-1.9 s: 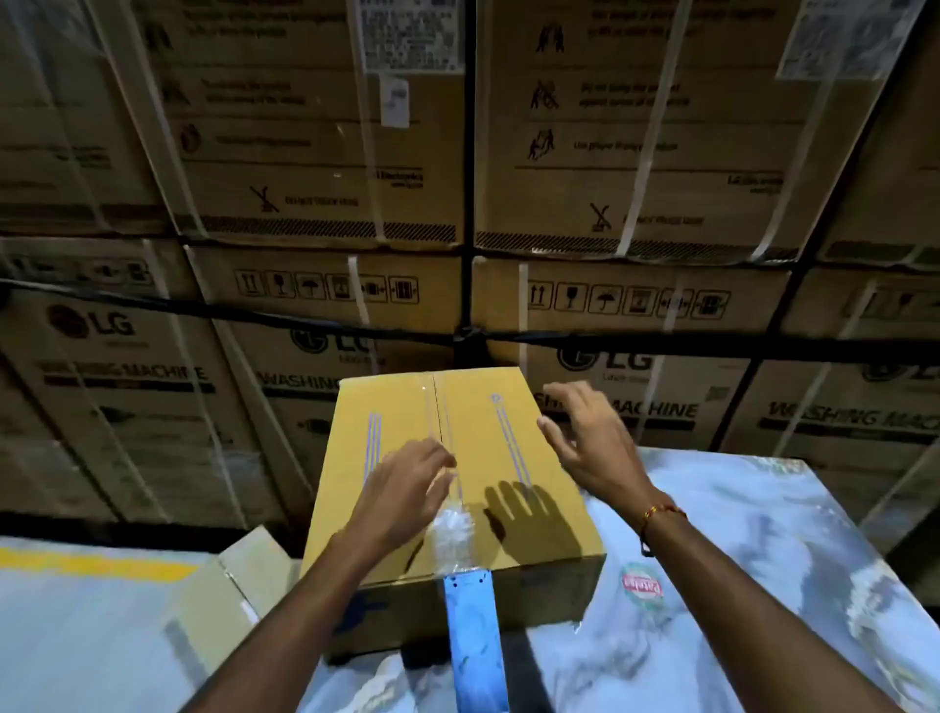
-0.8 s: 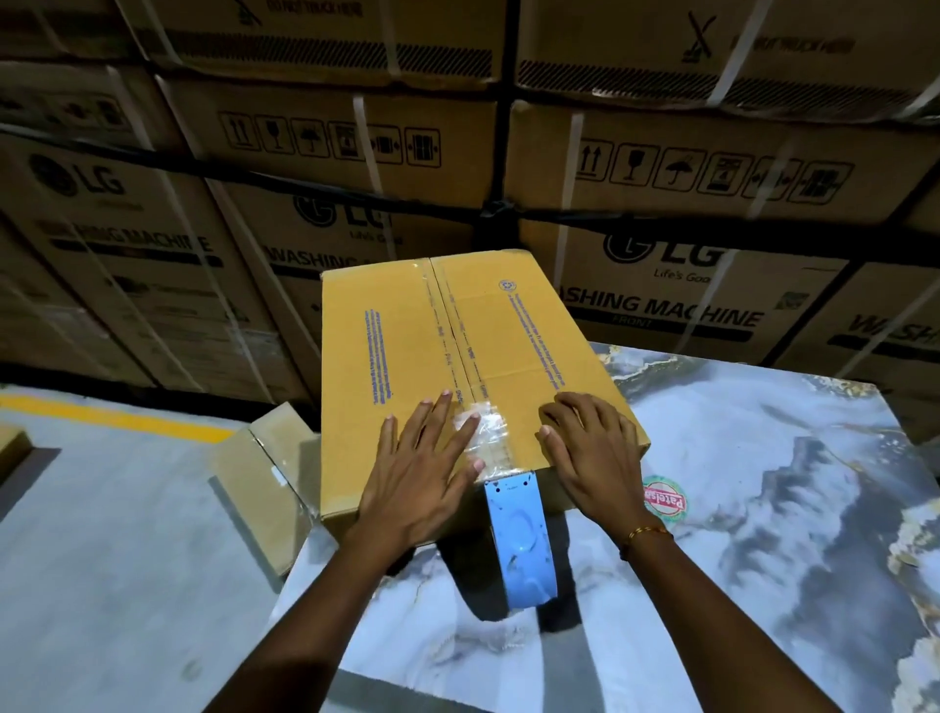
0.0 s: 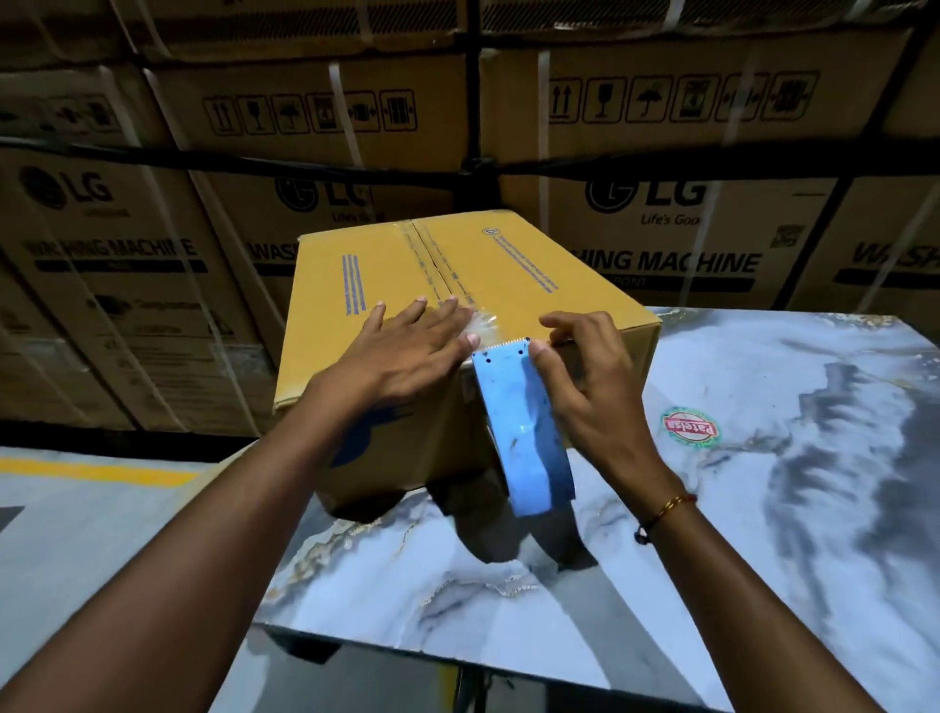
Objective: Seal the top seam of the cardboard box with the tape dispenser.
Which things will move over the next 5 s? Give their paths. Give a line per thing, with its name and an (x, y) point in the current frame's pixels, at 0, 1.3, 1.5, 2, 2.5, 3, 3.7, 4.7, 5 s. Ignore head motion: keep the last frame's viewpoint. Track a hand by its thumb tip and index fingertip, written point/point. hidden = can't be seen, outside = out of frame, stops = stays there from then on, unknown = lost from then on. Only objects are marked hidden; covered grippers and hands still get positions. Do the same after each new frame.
blue tape dispenser with clear tape roll: (521, 429) (505, 468) (521, 499) (522, 503) (542, 529) (546, 539) (545, 525) (592, 489) (572, 512)
left hand: (471, 335)/(469, 300) (474, 339)/(463, 306) (475, 342)/(462, 306) (489, 399)/(465, 306) (489, 395)/(464, 304) (488, 394)/(465, 304) (497, 395)/(465, 303) stops
right hand: (538, 339)/(541, 320) (502, 443)/(535, 362) (512, 478)/(543, 391) (512, 496)/(549, 405) (529, 520)/(550, 431) (536, 548)/(564, 451) (531, 498)/(530, 422) (599, 531)/(593, 450) (572, 552)/(576, 496)

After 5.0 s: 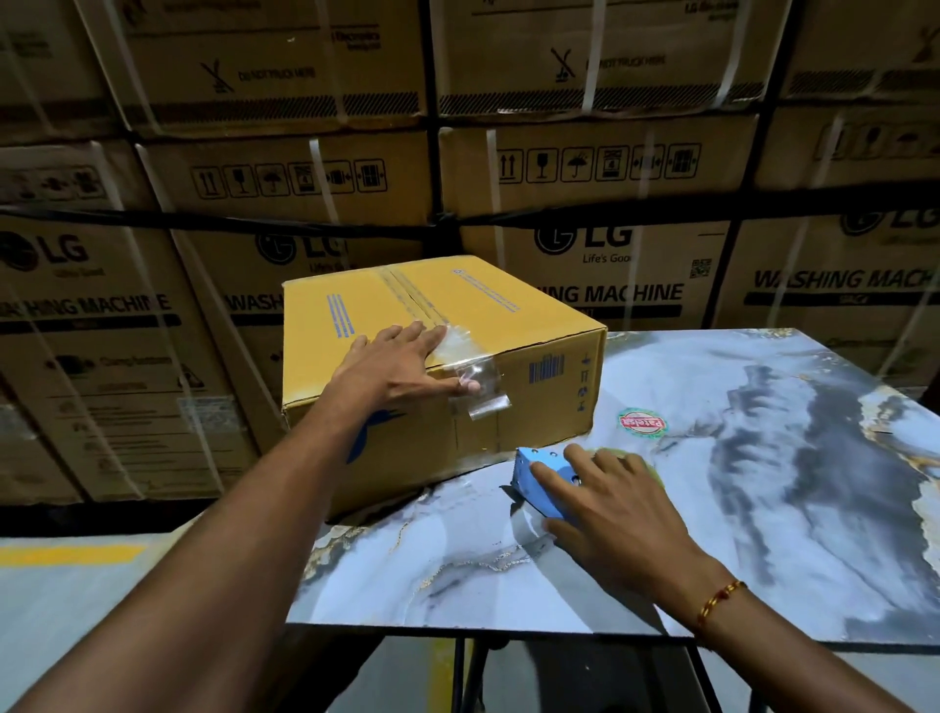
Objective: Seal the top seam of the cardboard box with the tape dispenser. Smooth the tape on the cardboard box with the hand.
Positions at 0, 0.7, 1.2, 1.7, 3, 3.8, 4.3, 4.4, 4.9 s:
blue tape dispenser with clear tape roll: (549, 488) (571, 505) stops
left hand: (477, 384)/(443, 321) (469, 389)/(438, 324) (469, 389)/(440, 323) (467, 391)/(439, 324) (446, 396)/(425, 327) stops
right hand: (553, 524)/(551, 475) (484, 343)/(477, 397) (484, 358)/(510, 401) (474, 366)/(484, 351) (431, 371)/(473, 357) (440, 370)/(469, 359) (461, 358)/(473, 357) (459, 361)/(471, 359) (468, 382)/(469, 357)

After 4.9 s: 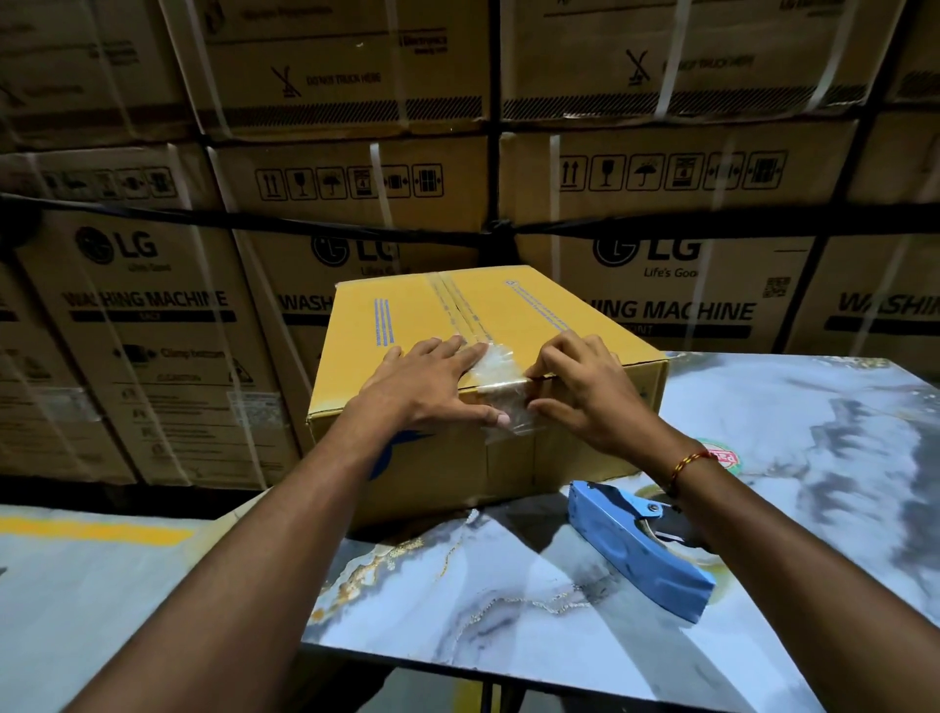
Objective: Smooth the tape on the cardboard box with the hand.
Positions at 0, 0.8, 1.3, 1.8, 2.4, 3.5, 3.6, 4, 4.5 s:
left hand: (507, 420)/(484, 339) (507, 418)/(483, 340) (505, 420)/(483, 340) (503, 422)/(483, 340) (502, 425)/(483, 341) (504, 441)/(486, 326) (522, 426)/(494, 333) (512, 417)/(466, 353) (512, 422)/(458, 356)
right hand: (528, 402)/(531, 374) (529, 413)/(531, 374) (527, 418)/(532, 373) (528, 431)/(526, 367) (519, 430)/(529, 366) (537, 418)/(524, 361) (542, 410)/(523, 362) (547, 404)/(525, 363) (517, 418)/(522, 367)

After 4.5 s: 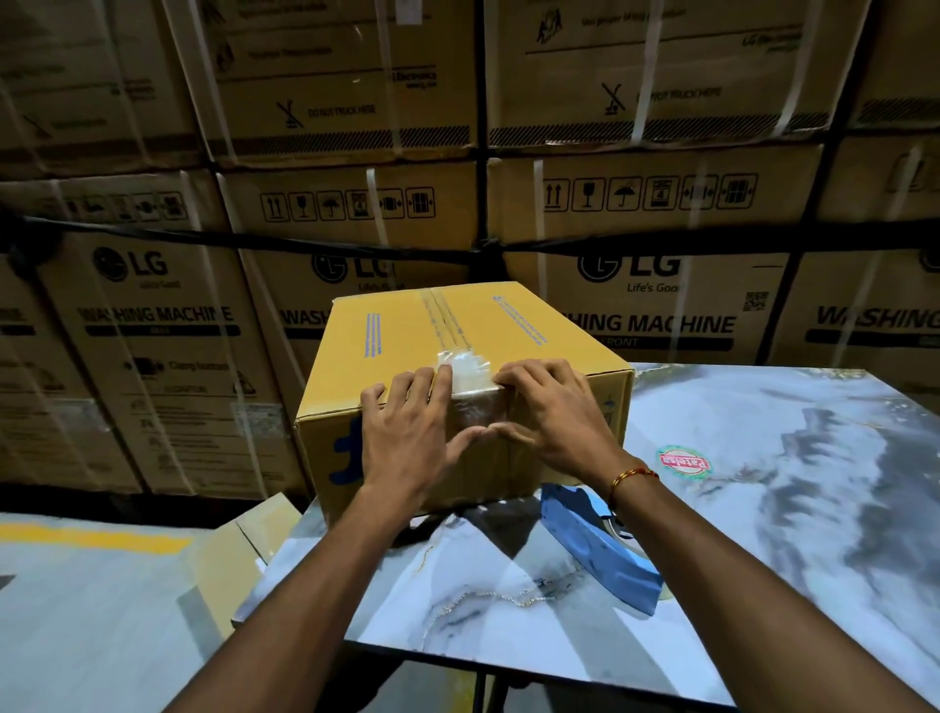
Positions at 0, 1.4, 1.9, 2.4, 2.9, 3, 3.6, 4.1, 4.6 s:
left hand: (485, 427)/(437, 366) (449, 430)/(485, 372) (495, 367)/(489, 355) (493, 362)/(469, 371) (477, 401)/(441, 353) (479, 414)/(438, 355) (464, 398)/(436, 354) (461, 405)/(433, 354) (474, 439)/(420, 384)
right hand: (489, 424)/(495, 376) (513, 380)/(501, 372) (513, 388)/(501, 371) (488, 396)/(501, 377) (495, 406)/(500, 375) (488, 405)/(499, 375) (502, 403)/(500, 374) (497, 400)/(499, 374) (480, 434)/(501, 376)

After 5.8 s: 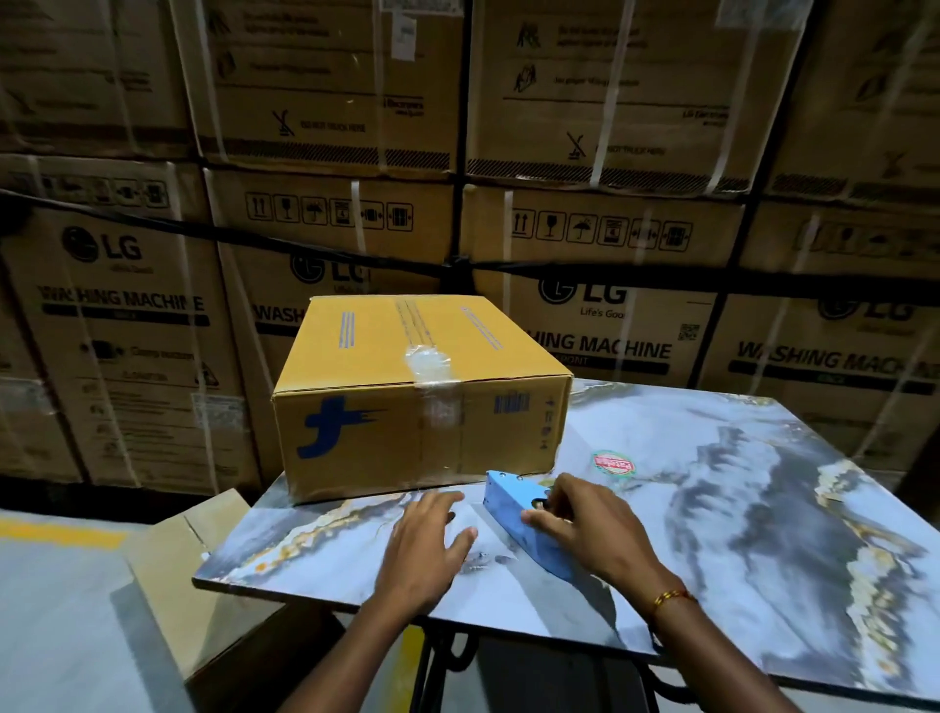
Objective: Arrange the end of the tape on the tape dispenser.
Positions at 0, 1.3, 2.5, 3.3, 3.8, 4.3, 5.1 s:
blue tape dispenser with clear tape roll: (532, 523) (567, 542) (568, 537) (568, 537) (574, 543) stops
left hand: (474, 526)/(468, 494) (509, 550)/(526, 511) (564, 532)/(550, 468) (583, 490)/(579, 458) (579, 509)/(552, 460) (575, 609)/(575, 632) (583, 615)/(580, 626)
right hand: (524, 509)/(561, 513) (598, 540)/(564, 513) (583, 592)/(584, 593) (598, 630)/(605, 643) (606, 636)/(606, 635) (621, 670)/(596, 622) (612, 597)/(626, 574)

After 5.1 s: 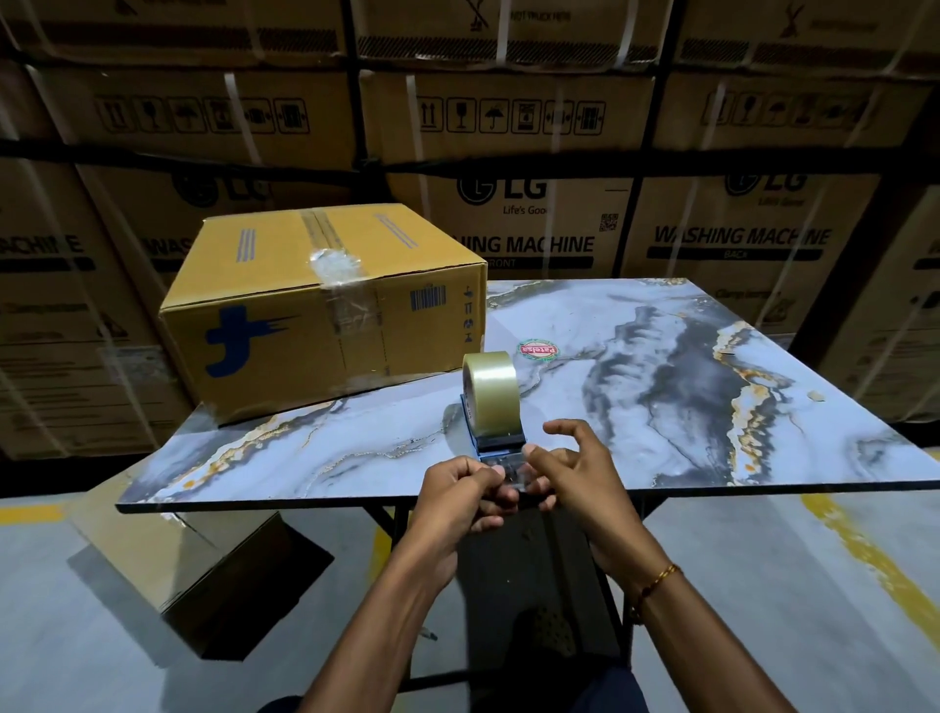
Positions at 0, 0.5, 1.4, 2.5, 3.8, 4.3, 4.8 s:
left hand: (503, 469)/(500, 478) (504, 476)/(501, 481) (504, 473)/(500, 489) (505, 477)/(499, 491) (476, 495)/(480, 481) (496, 491)/(495, 498) (488, 484)/(490, 490)
right hand: (526, 449)/(539, 430) (529, 463)/(542, 429) (525, 427)/(537, 429) (535, 474)/(524, 471) (530, 494)/(529, 493) (525, 495)/(527, 495) (529, 470)/(521, 486)

